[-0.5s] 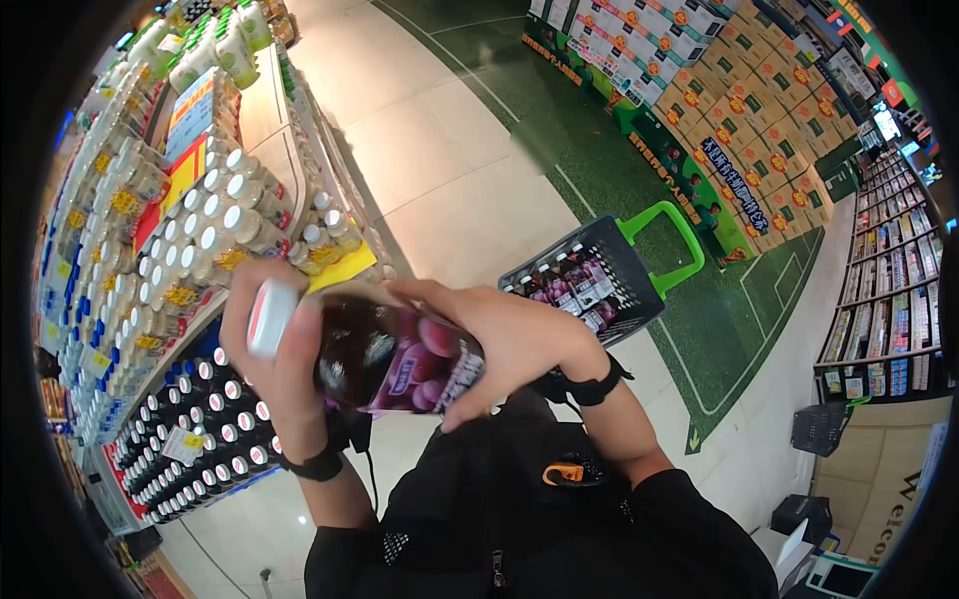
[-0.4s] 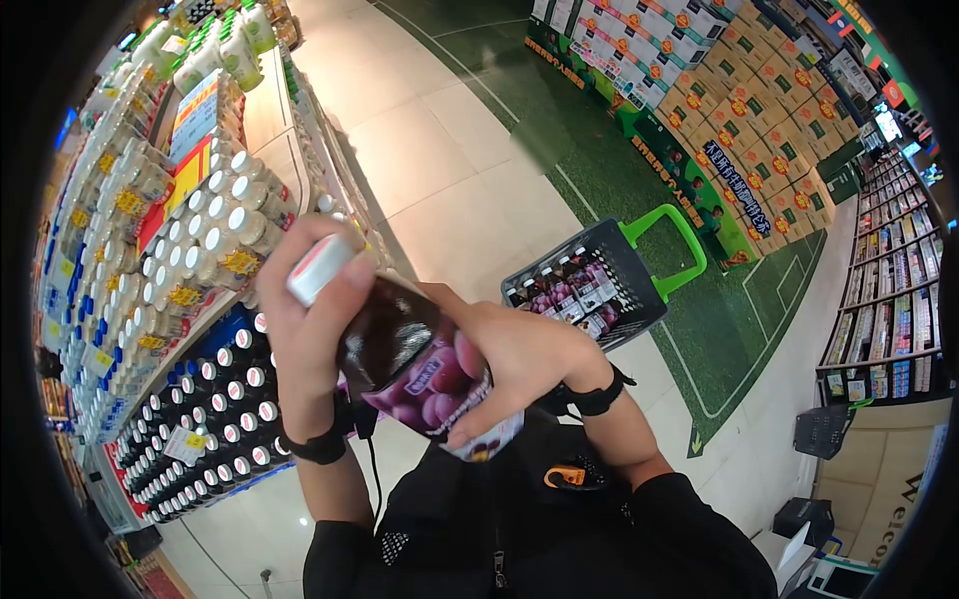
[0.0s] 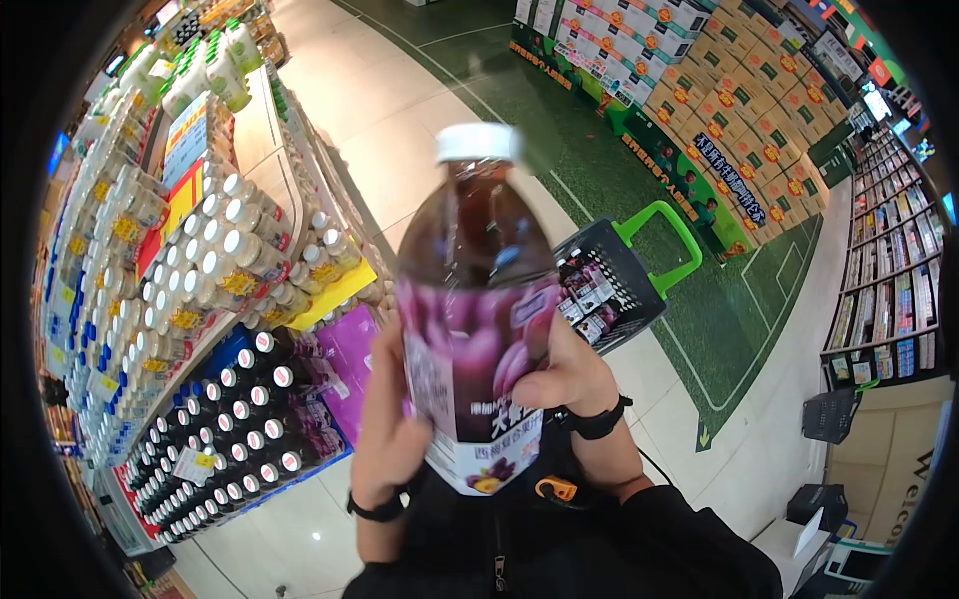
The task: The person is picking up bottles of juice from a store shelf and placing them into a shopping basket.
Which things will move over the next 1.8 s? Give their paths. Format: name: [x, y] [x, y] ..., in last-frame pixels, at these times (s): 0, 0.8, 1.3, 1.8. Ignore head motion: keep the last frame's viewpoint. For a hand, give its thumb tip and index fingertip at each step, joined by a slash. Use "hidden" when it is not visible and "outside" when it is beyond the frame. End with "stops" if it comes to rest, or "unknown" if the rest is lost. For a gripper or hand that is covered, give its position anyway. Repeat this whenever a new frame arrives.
purple-labeled prune juice bottle: [478, 317] [453, 358] [472, 366] [495, 377]
left hand: [426, 412]/[400, 304] [414, 481]/[384, 371] [365, 408]/[418, 377] [405, 398]/[450, 377]
right hand: [495, 397]/[469, 252] [531, 503]/[476, 267] [536, 491]/[492, 242] [543, 498]/[503, 252]

